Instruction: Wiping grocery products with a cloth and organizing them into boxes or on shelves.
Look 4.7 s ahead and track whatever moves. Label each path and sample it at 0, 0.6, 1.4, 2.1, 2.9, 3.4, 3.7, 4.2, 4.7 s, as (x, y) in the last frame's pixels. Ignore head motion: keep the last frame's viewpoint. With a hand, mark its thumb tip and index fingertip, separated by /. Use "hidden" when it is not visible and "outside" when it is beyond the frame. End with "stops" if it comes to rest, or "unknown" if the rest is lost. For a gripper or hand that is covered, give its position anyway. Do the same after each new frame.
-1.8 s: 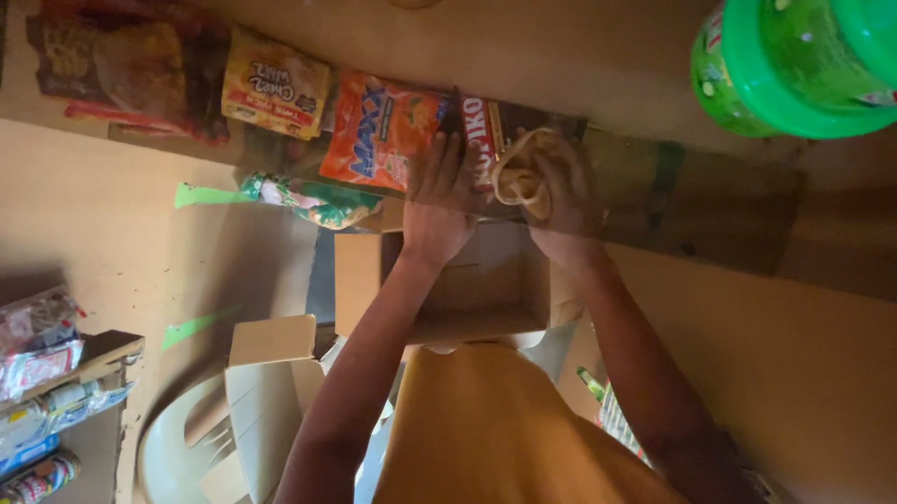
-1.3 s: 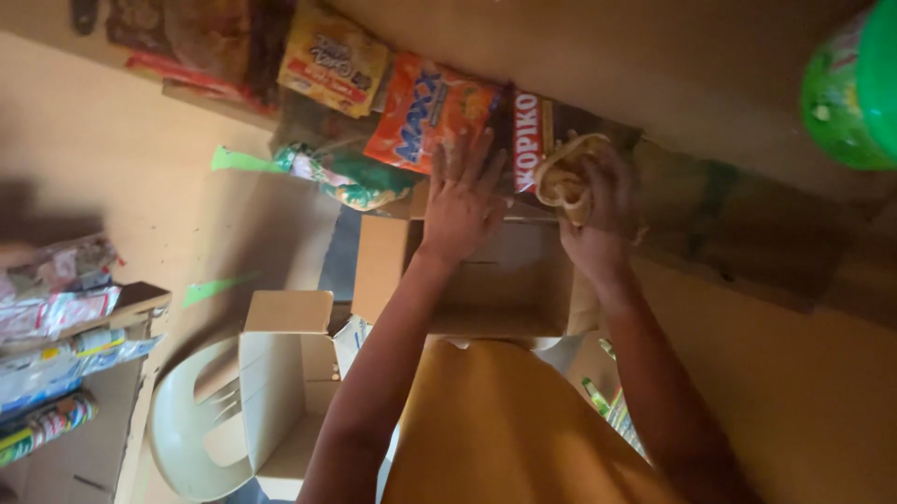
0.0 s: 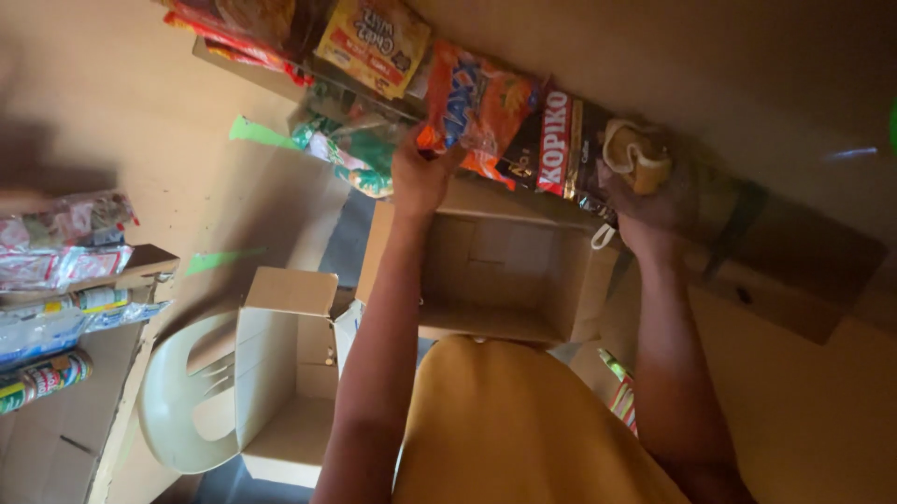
orange cloth with cream trim: (635, 157) (632, 149) (576, 133) (548, 130) (497, 143) (553, 156) (437, 255) (331, 502) outside
orange Maxx candy bag: (474, 109) (443, 96) (498, 108) (475, 93) (477, 87) (477, 87) (477, 87) hidden hidden
left hand: (465, 142)/(447, 124) (416, 123)/(422, 107) (492, 138)/(437, 117) (443, 139)/(376, 106) (477, 179)/(460, 125) (450, 220)/(426, 189) (411, 279)/(418, 252) (321, 494)/(308, 480) outside
right hand: (604, 165)/(628, 147) (598, 164)/(643, 134) (542, 142)/(572, 123) (521, 153)/(567, 113) (493, 163)/(505, 110) (541, 170)/(572, 134) (442, 282)/(442, 232) outside outside

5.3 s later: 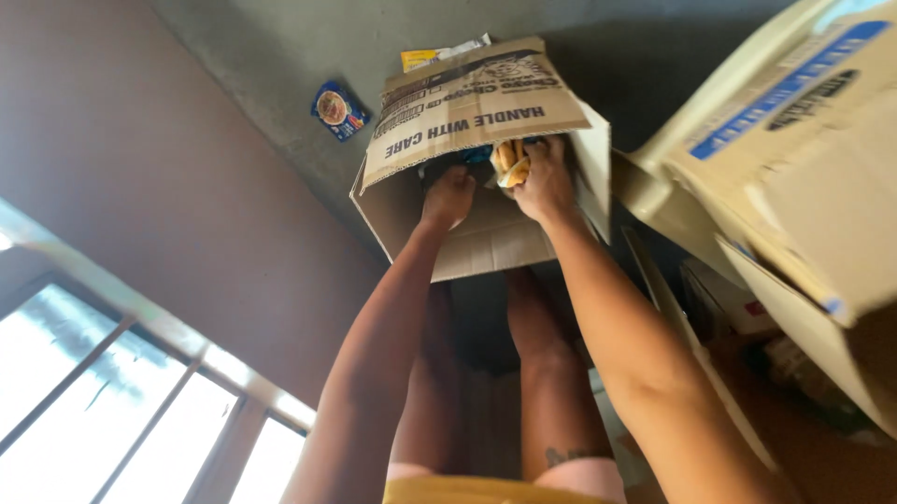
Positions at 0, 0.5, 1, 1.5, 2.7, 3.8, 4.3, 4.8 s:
orange cloth with cream trim: (510, 162) (534, 172) (520, 176) (494, 187) (516, 233) (569, 260) (613, 252) outside
strip of blue Bear Brand milk sachets: (474, 155) (486, 158) (499, 161) (512, 164) (479, 205) (500, 233) (492, 209) (548, 178)
left hand: (472, 177)/(464, 168) (482, 169)/(475, 156) (483, 172)/(472, 160) (479, 182)/(464, 174) (465, 244)/(465, 232) (553, 254)/(534, 205) (615, 236)/(600, 170) (786, 179)/(756, 161)
right hand: (511, 180)/(527, 144) (520, 162)/(527, 137) (514, 156)/(515, 152) (489, 190)/(485, 178) (525, 195)/(521, 196) (587, 208)/(560, 213) (610, 229)/(600, 226) outside

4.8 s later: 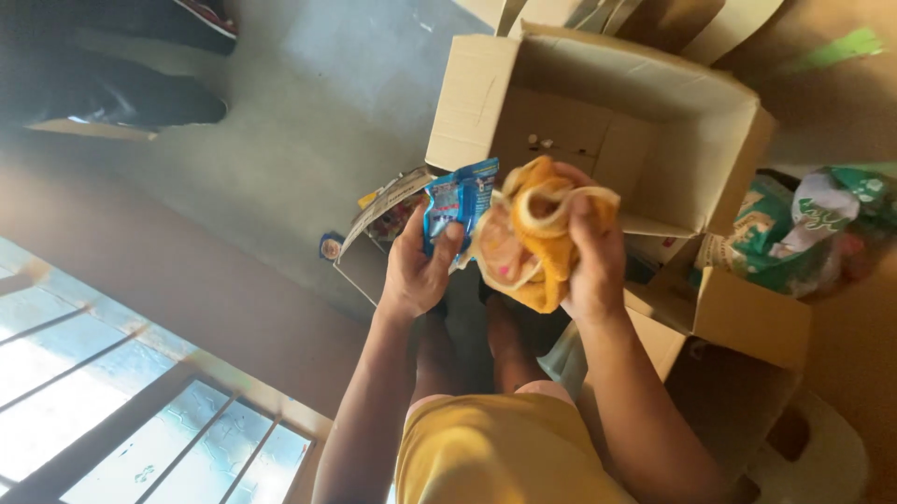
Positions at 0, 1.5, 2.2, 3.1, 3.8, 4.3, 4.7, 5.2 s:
strip of blue Bear Brand milk sachets: (457, 204) outside outside outside outside outside outside outside

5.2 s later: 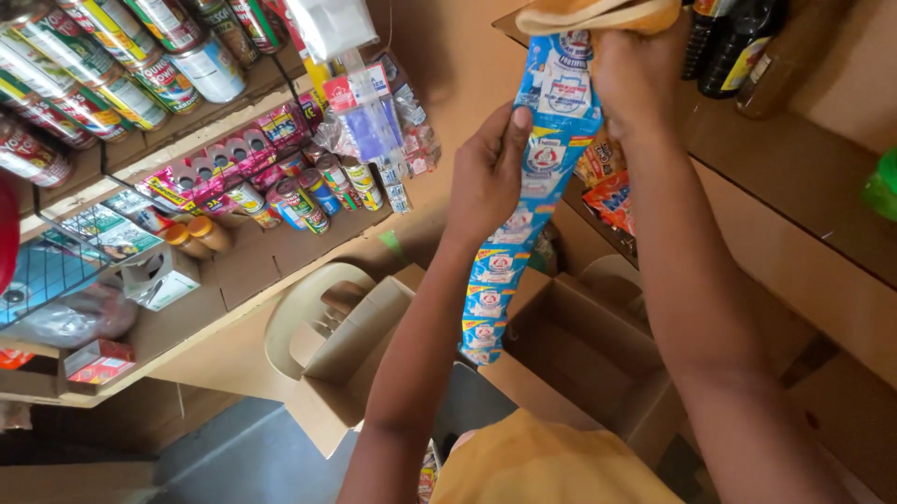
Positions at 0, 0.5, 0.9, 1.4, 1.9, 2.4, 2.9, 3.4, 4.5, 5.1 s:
orange cloth with cream trim: (600, 14) (566, 118) (574, 55) (517, 146) (602, 89) (584, 90) (585, 138) (606, 110) (635, 63) (583, 88)
strip of blue Bear Brand milk sachets: (530, 189) (514, 235) (524, 217) (514, 238) (521, 173) (516, 202) (516, 183) (531, 177) (542, 186) (525, 199)
left hand: (527, 112)/(535, 106) (523, 156)/(538, 142) (485, 146)/(524, 114) (501, 152)/(499, 116) (491, 126)/(500, 84) (440, 98)/(506, 97) (494, 149)/(483, 88) (522, 147)/(522, 90) (538, 145)/(519, 88) (519, 137)/(518, 94)
right hand: (608, 2)/outside (562, 76)/(558, 46) (557, 50)/(605, 5) (495, 214)/(475, 109) (605, 54)/(611, 37) (539, 108)/(551, 97) (558, 118)/(548, 69) (551, 83)/(578, 62) (633, 80)/(633, 26) (568, 108)/(604, 61)

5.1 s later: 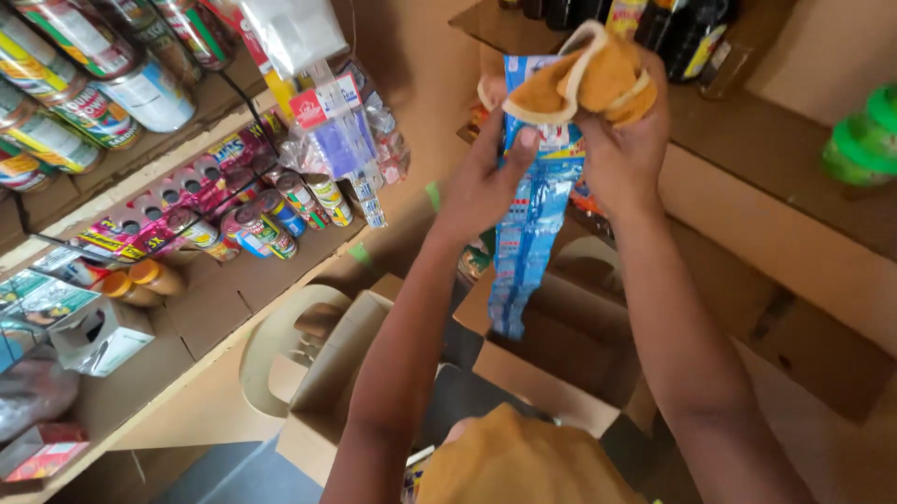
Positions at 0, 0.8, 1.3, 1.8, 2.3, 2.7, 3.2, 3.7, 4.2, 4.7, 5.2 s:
orange cloth with cream trim: (589, 81) (621, 70) (616, 133) (639, 131) (664, 97) (657, 93) (701, 66) (647, 123) (627, 142) (678, 54) (537, 100)
strip of blue Bear Brand milk sachets: (537, 196) (532, 192) (557, 153) (578, 131) (587, 141) (569, 159) (569, 154) (569, 158) (564, 156) (555, 200) (549, 227)
left hand: (531, 135)/(520, 91) (530, 157)/(537, 115) (547, 113)/(540, 65) (565, 110)/(573, 89) (560, 132)/(569, 118) (568, 149)/(564, 108) (554, 134)/(545, 87) (561, 146)/(560, 105) (556, 158)/(542, 96) (555, 141)/(547, 118) (551, 169)/(527, 135)
right hand: (573, 102)/(611, 53) (597, 74)/(632, 36) (590, 135)/(598, 96) (607, 135)/(619, 82) (630, 78)/(657, 47) (611, 103)/(620, 81) (681, 49)/(701, 28) (623, 107)/(623, 84) (598, 147)/(610, 101) (645, 58)/(673, 9) (526, 105)/(546, 69)

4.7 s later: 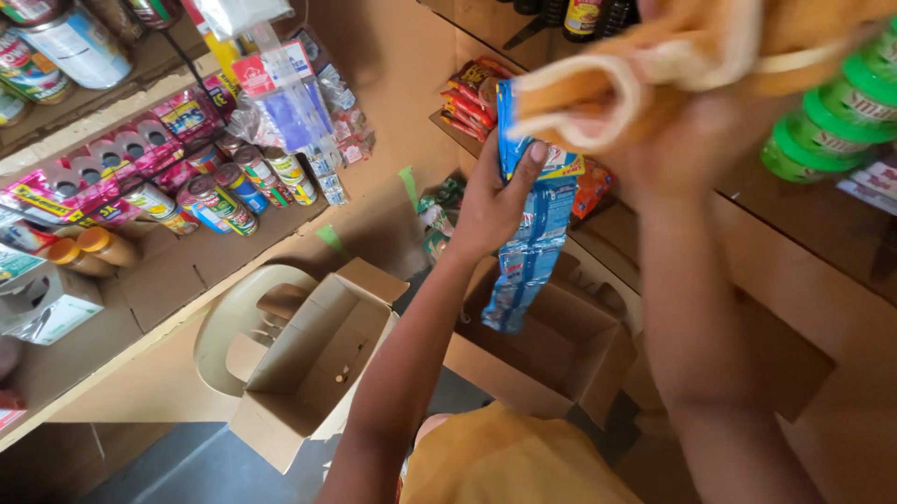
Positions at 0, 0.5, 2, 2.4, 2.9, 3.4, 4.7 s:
orange cloth with cream trim: (673, 70) (523, 103) (635, 135) (589, 144) (589, 141) (599, 102) (581, 179)
strip of blue Bear Brand milk sachets: (535, 210) (528, 236) (549, 180) (530, 187) (531, 149) (535, 186) (507, 191)
left hand: (540, 149)/(534, 123) (535, 177)/(513, 139) (527, 144)/(532, 139) (505, 134)/(495, 124) (548, 163)/(510, 133) (552, 172)/(515, 137) (505, 177)/(523, 170)
right hand: (638, 71)/(672, 22) (511, 108)/(535, 71) (641, 136)/(617, 75) (605, 140)/(595, 95) (596, 99)/(623, 68) (588, 99)/(596, 69) (508, 204)/(588, 131)

